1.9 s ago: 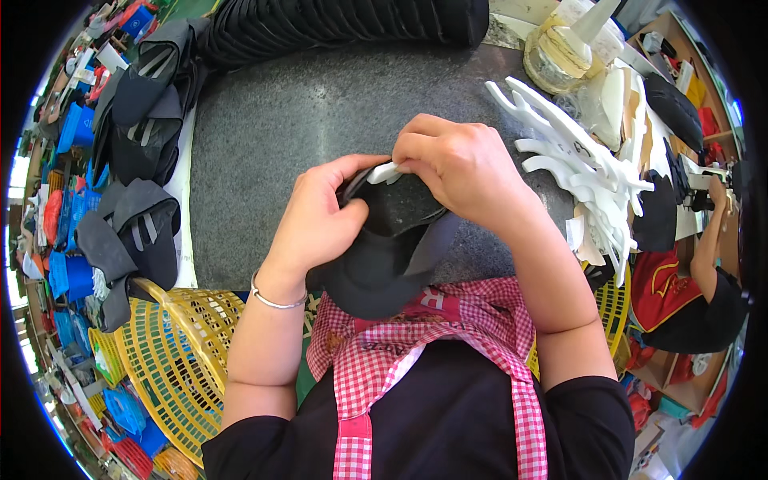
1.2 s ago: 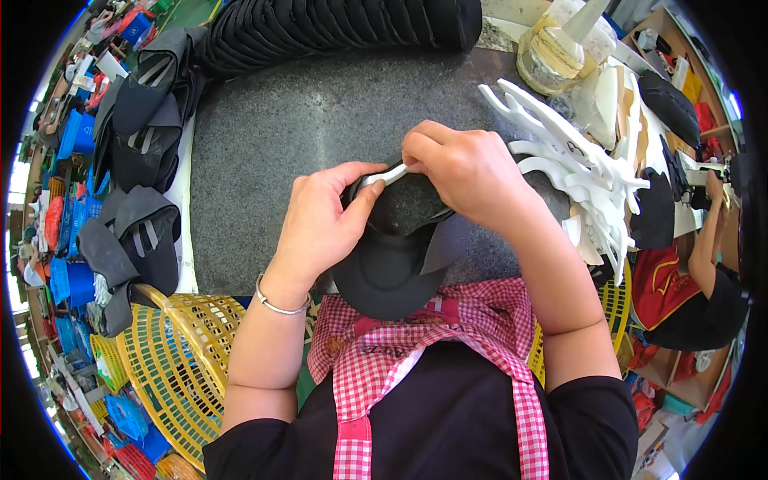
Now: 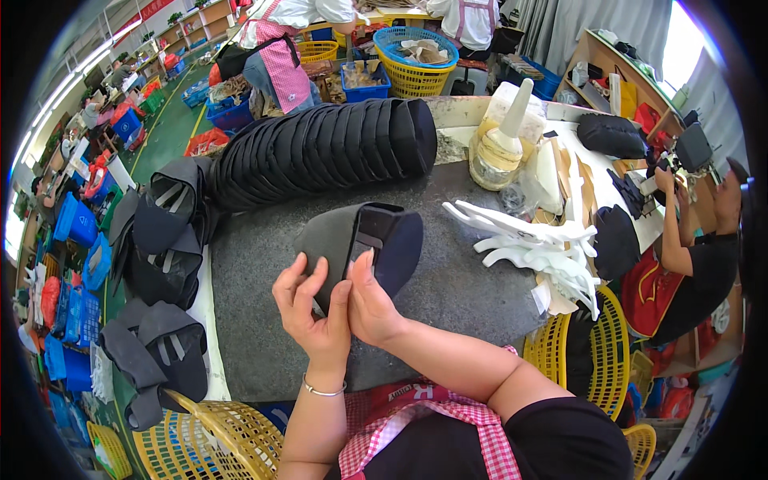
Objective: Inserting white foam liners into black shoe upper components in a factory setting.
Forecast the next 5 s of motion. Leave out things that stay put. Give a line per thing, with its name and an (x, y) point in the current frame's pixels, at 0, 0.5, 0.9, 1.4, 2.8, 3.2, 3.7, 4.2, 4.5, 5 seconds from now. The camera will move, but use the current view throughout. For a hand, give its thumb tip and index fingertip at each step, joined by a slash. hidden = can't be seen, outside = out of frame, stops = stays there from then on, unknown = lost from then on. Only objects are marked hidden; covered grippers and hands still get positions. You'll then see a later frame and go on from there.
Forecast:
black shoe upper: (362, 250) (387, 284) (394, 299) (410, 263) (366, 236) (332, 251) (358, 305) (380, 299) (363, 302) (373, 288)
left hand: (345, 284)/(324, 265) (309, 273)/(315, 280) (327, 256)/(339, 265) (357, 234)/(356, 245) (362, 273)/(340, 258) (297, 255)/(309, 240) (309, 240)/(316, 243) (340, 282)/(321, 238) (335, 298)/(359, 270) (352, 312)/(362, 265)
right hand: (363, 250)/(318, 259) (349, 259)/(338, 256) (384, 282)/(381, 271) (412, 265)/(396, 251) (382, 253)/(365, 220) (378, 268)/(346, 211) (367, 284)/(343, 260) (399, 263)/(374, 243) (386, 270)/(362, 253) (381, 278)/(372, 246)

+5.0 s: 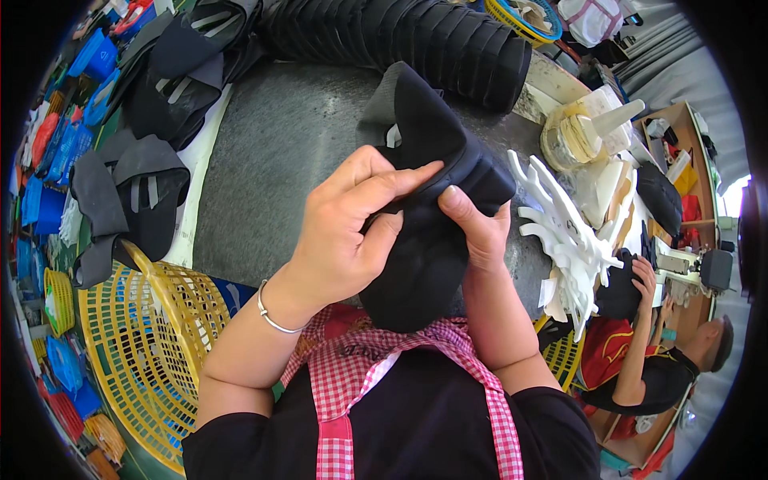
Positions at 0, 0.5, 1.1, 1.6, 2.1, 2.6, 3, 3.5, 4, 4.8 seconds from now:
black shoe upper: (430, 198) (424, 198) (453, 132) (480, 148) (466, 156) (465, 155) (432, 154) (470, 171) (432, 175) (455, 202)
left hand: (390, 214)/(434, 167) (418, 219)/(408, 205) (414, 179)/(432, 155) (452, 196)/(439, 173) (435, 203)/(428, 176) (452, 192)/(446, 137) (430, 224)/(460, 191) (384, 224)/(409, 188) (365, 118)/(391, 125) (415, 159)/(397, 174)
right hand: (446, 191)/(445, 152) (518, 195)/(428, 156) (501, 140)/(463, 109) (521, 165)/(497, 126) (508, 173)/(482, 139) (502, 182)/(474, 145) (486, 158)/(436, 159) (499, 187)/(464, 144) (432, 207)/(435, 164) (415, 253)/(422, 205)

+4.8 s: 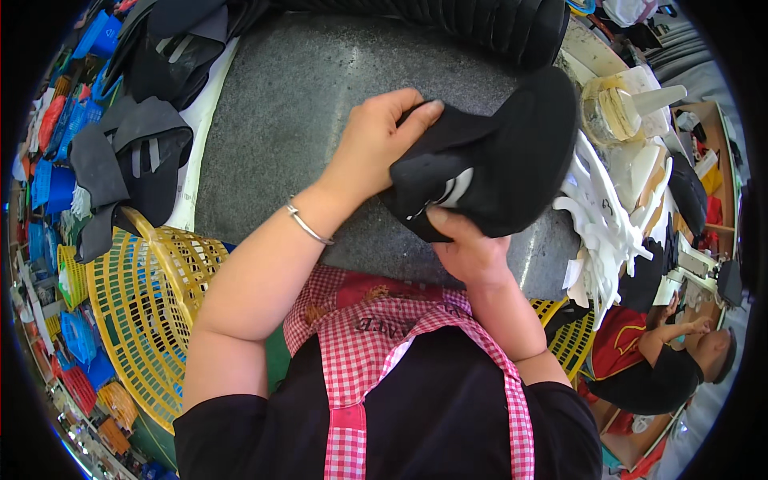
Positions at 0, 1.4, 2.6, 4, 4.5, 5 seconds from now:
black shoe upper: (482, 162) (516, 120) (543, 149) (487, 64) (439, 69) (428, 74)
left hand: (437, 111)/(417, 128) (459, 169)/(458, 135) (481, 184)/(468, 178) (395, 89)/(412, 70) (393, 154)/(404, 113) (374, 129)/(399, 116)
right hand: (434, 217)/(444, 162) (497, 172)/(506, 125) (508, 176)/(517, 145) (423, 129)/(424, 104) (436, 136)/(424, 114) (439, 134)/(409, 110)

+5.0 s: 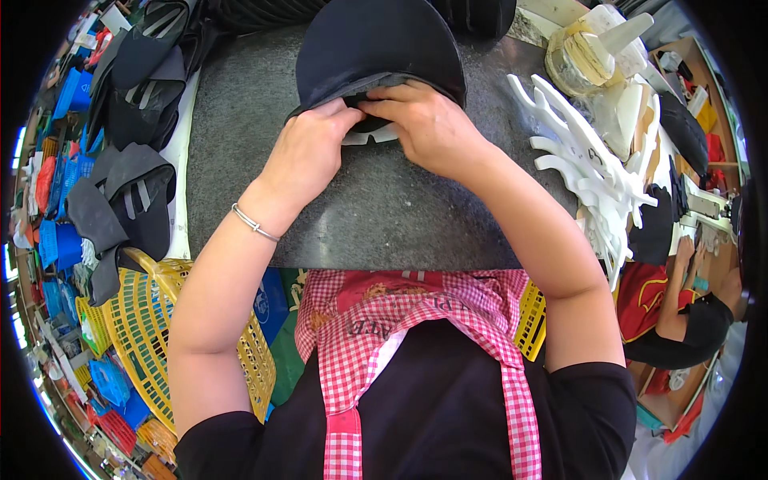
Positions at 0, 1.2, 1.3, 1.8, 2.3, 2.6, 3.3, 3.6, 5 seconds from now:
black shoe upper: (379, 62) (380, 92) (381, 96) (389, 105) (395, 54) (424, 77) (452, 110) (453, 105) (437, 56)
left hand: (338, 128)/(361, 110) (326, 175)/(354, 163) (323, 183)/(349, 169) (356, 133)/(368, 106) (389, 137)/(382, 97) (389, 137)/(392, 100) (405, 142)/(421, 113) (425, 149)/(435, 101) (426, 262)/(454, 215)
right hand: (405, 119)/(369, 102) (416, 162)/(385, 153) (420, 172)/(387, 161) (389, 160)/(383, 138) (410, 124)/(413, 107) (429, 113)/(409, 103) (436, 163)/(424, 135) (462, 144)/(458, 120) (375, 120)/(366, 95)

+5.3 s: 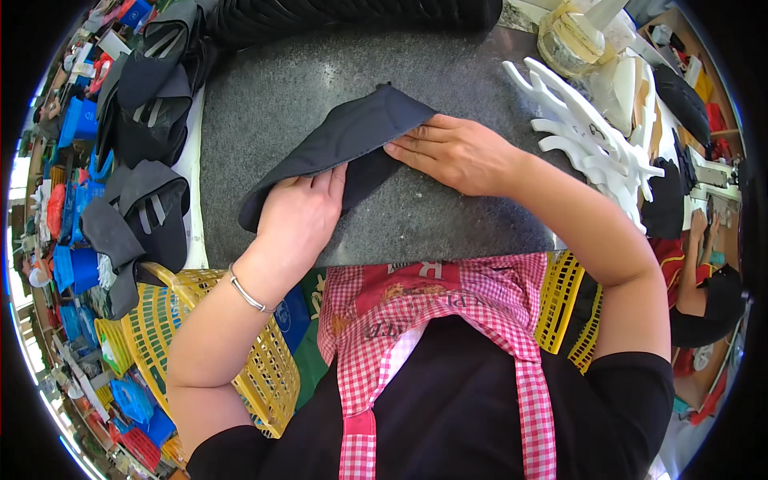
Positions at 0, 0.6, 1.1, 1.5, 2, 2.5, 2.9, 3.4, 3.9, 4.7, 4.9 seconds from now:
black shoe upper: (342, 146) (320, 163) (315, 160) (316, 156) outside outside hidden hidden hidden hidden hidden
nested stack of black shoe uppers: (354, 17) (354, 17) (354, 17) (354, 17) (354, 17) outside outside (129, 471) (220, 362) (137, 421) (137, 421)
bunch of black and grey shoe uppers: (134, 226) (134, 226) (134, 226) (134, 226) (134, 226) (134, 226) (134, 226) (134, 226) (134, 226) (146, 193) (142, 204)
left hand: (323, 192)/(336, 155) (304, 192)/(316, 167) (276, 205)/(297, 163) (336, 239)/(315, 175) (261, 91)/(232, 72) outside/(273, 14) outside (148, 418)/(135, 388) (246, 401)/(259, 402) (138, 203)/(114, 215) (123, 217)/(125, 225)
right hand: (424, 166)/(391, 140) (358, 186)/(342, 164) (341, 228)/(320, 180) (367, 167)/(347, 138) outside outside outside (197, 351)/(115, 284) (221, 332)/(221, 312) (168, 166)/(183, 144) (149, 174)/(175, 155)

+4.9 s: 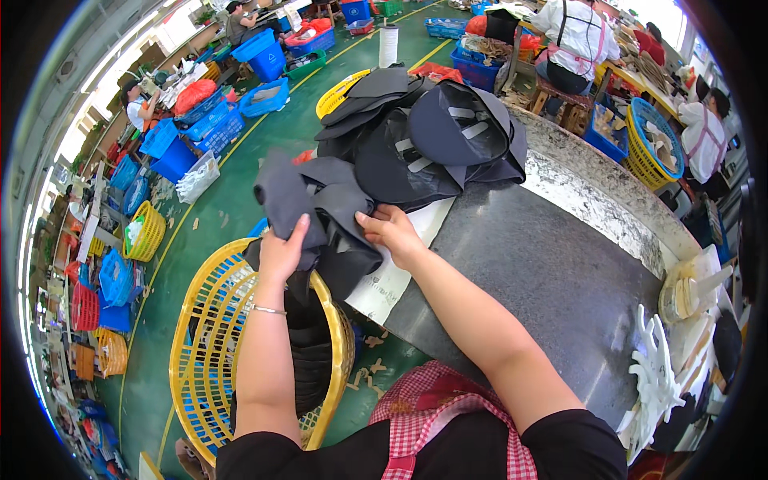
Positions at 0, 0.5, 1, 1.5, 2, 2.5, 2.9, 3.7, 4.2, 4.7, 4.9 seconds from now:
bunch of black and grey shoe uppers: (322, 218) (236, 276) (442, 219) (444, 229) (427, 221) (436, 224) stops
black shoe upper with grey flaps: hidden hidden hidden (481, 191) (495, 219) (551, 363) (577, 378) (554, 349) (561, 368) stops
bunch of white foam liners: (654, 366) (654, 366) (654, 366) (654, 366) (654, 366) (654, 366) (654, 366) (654, 366) (688, 321) (668, 278) (666, 282)
white foam liner: hidden hidden hidden hidden hidden hidden hidden hidden (686, 305) (635, 290) (601, 264)
left hand: (306, 218)/(290, 216) (274, 291)/(273, 277) (386, 173)/(385, 170) (478, 302)/(487, 254) (464, 299)/(479, 274) (582, 313)/(568, 270) (612, 327)/(621, 313) (571, 292)/(584, 285) (603, 330)/(624, 308) (638, 312)/(632, 307) (608, 257)/(607, 264)
right hand: (358, 211)/(375, 207) (277, 335)/(275, 276) (448, 282)/(472, 230) (496, 173)/(502, 167) (503, 216)/(510, 202) (557, 342)/(564, 328) (590, 394)/(598, 363) (566, 383)/(577, 362) (680, 350)/(687, 346) (679, 299)/(676, 292) (687, 301)/(684, 297)

